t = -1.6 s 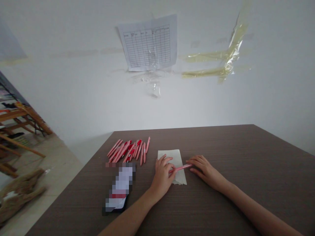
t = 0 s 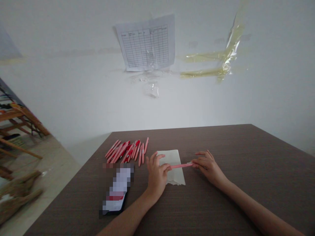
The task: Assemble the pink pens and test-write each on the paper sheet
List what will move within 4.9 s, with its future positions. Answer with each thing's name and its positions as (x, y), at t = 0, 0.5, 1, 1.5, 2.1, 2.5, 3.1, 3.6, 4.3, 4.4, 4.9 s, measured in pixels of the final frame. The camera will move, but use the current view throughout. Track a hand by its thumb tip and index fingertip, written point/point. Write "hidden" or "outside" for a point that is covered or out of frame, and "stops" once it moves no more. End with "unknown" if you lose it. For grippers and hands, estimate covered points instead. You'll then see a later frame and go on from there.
left hand: (169, 166)/(171, 168) (166, 166)/(170, 169) (171, 167)/(174, 162) (169, 166)/(175, 165) (168, 166)/(174, 167) (169, 165)/(172, 164) stops

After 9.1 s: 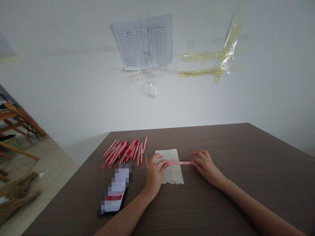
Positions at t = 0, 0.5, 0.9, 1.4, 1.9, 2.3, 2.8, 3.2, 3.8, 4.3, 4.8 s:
pink pen barrel: (184, 163) (184, 163) (184, 162) (184, 163) (186, 162) (187, 161) (189, 159) (191, 155) (191, 156) (190, 158) (187, 166)
left hand: (167, 164)/(169, 162) (166, 164)/(168, 162) (167, 164)/(168, 162) (166, 163)/(168, 162) (166, 163)/(168, 161) (166, 162)/(167, 161) (165, 161)/(166, 161) (163, 160)/(164, 160) (164, 164)/(164, 164) (165, 165)/(166, 162) (172, 172)/(173, 171)
right hand: (192, 163)/(191, 165) (192, 163)/(189, 160) (192, 163)/(191, 162) (191, 163)/(190, 162) (193, 163)/(191, 161) (194, 161)/(192, 160) (196, 158)/(195, 157) (198, 156)/(197, 156) (198, 157)/(197, 156) (196, 158)/(196, 157) (193, 165)/(191, 164)

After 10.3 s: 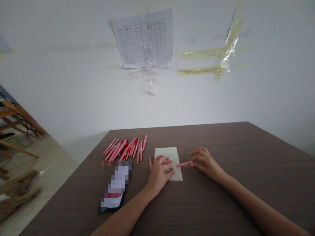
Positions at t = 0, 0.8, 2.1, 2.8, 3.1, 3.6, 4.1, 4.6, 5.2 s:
pink pen barrel: (186, 164) (185, 165) (188, 157) stops
left hand: (173, 173)/(174, 171) (174, 173)/(174, 170) (169, 168)/(170, 168) (169, 169)/(171, 166) (169, 169)/(171, 167) (169, 165)/(171, 163) (161, 159)/(160, 155) (163, 162)/(163, 158) (164, 163)/(165, 162)
right hand: (192, 163)/(191, 162) (192, 163)/(189, 161) (195, 156)/(194, 155) (196, 157)/(197, 159) (195, 158)/(196, 159) (195, 158)/(195, 158) (202, 155)/(199, 150) stops

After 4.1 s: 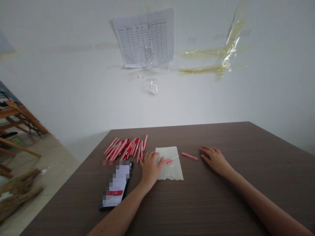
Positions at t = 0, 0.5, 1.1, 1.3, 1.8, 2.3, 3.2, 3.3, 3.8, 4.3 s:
pink pen grip section: (167, 161) (167, 161) (167, 161) (167, 161) (166, 158) (173, 163) (175, 166) (174, 165) (171, 161) (170, 161)
thin white pen refill: (174, 159) (174, 159) (174, 158) (174, 158) (173, 154) (181, 161) (183, 165) (183, 164) (186, 159) (186, 158)
left hand: (161, 158)/(160, 155) (163, 161)/(163, 158) (165, 162)/(165, 161) (164, 162)/(166, 162) (164, 160)/(165, 160) (170, 165)/(171, 164) (172, 168)/(174, 165) (171, 167)/(173, 164) (169, 163)/(170, 162) (168, 163)/(169, 162)
right hand: (202, 155)/(199, 149) (203, 155)/(200, 148) (203, 155)/(200, 149) (203, 155)/(200, 149) (201, 154)/(199, 150) (193, 162)/(186, 155) (192, 163)/(189, 163) (193, 162)/(190, 162) (196, 157)/(194, 157) (197, 156)/(195, 157)

